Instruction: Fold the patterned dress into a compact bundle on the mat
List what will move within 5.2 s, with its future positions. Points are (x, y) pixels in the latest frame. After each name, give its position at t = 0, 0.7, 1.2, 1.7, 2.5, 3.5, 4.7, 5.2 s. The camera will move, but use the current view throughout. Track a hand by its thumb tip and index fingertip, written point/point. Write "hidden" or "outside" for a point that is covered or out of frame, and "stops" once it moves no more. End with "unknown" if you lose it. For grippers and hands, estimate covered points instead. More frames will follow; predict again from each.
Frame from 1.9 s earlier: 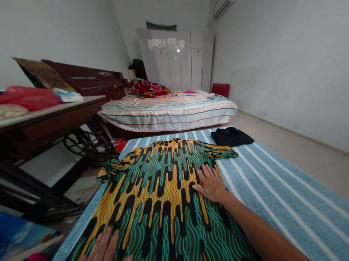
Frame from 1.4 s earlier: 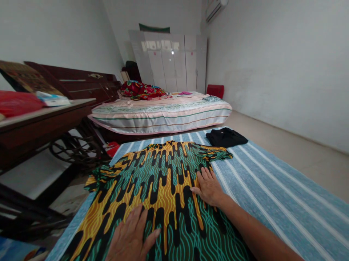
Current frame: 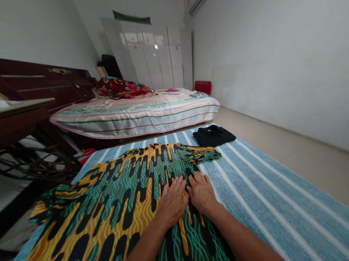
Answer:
green, yellow and black patterned dress: (134, 202) (134, 202) (133, 204) (127, 213) (128, 212) (131, 209) (159, 214) (164, 208)
left hand: (186, 196)/(185, 182) (189, 195)/(186, 181) (191, 196)/(186, 181) (192, 196)/(187, 181) (192, 199)/(185, 179) (196, 197)/(188, 181) (198, 188)/(191, 175) unknown
right hand: (189, 186)/(189, 178) (192, 182)/(199, 173) (198, 178)/(195, 180) (194, 175)/(195, 178) (189, 174)/(189, 178) (203, 174)/(197, 172) (249, 256)/(247, 252) (253, 258)/(251, 258)

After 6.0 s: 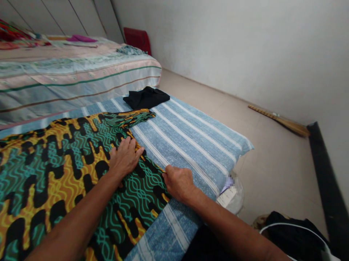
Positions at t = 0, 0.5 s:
left hand: (142, 148)/(136, 141) (149, 153)/(141, 145)

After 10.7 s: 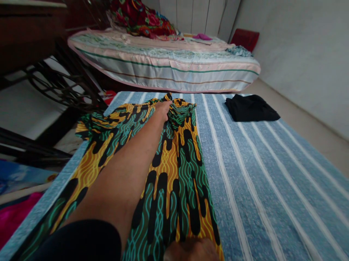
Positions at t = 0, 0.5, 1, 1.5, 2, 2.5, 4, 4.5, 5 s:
green, yellow and black patterned dress: hidden (150, 176) (151, 161) (151, 153) (143, 148) (144, 143) (146, 147) (146, 152) (146, 154)

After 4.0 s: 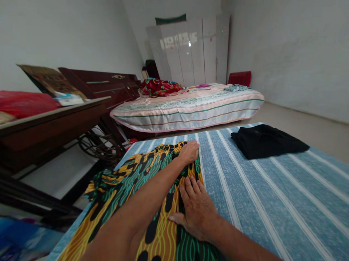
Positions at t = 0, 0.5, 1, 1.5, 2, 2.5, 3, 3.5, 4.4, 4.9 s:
green, yellow and black patterned dress: (153, 203) (151, 212) (152, 214) (151, 217) (150, 218) (148, 220) (147, 221) (148, 222) (147, 225) (147, 225)
left hand: (196, 151)/(198, 150) (172, 164)/(172, 158) (167, 159)/(165, 160) (155, 153)/(154, 150) (136, 157)/(143, 150) (139, 179)/(139, 178) (122, 181)/(130, 177) (114, 176)/(121, 173) (122, 198)/(127, 189) (163, 186)/(166, 186)

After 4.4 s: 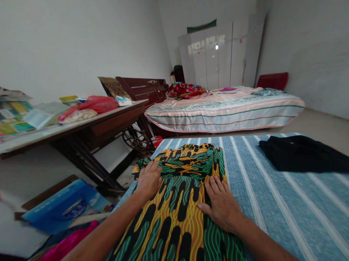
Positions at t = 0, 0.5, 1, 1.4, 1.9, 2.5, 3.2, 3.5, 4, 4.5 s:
green, yellow and black patterned dress: (177, 204) (177, 204) (178, 206) (178, 206) (177, 208) (172, 215) (174, 203) stops
left hand: (160, 178)/(163, 173) (190, 176)/(192, 177) (190, 183)/(191, 184) (191, 185)/(192, 186) (180, 186)/(184, 185) (135, 173)/(137, 177) (148, 171)/(148, 169) (147, 170)/(147, 172) (147, 166)/(148, 169) (149, 167)/(150, 169)

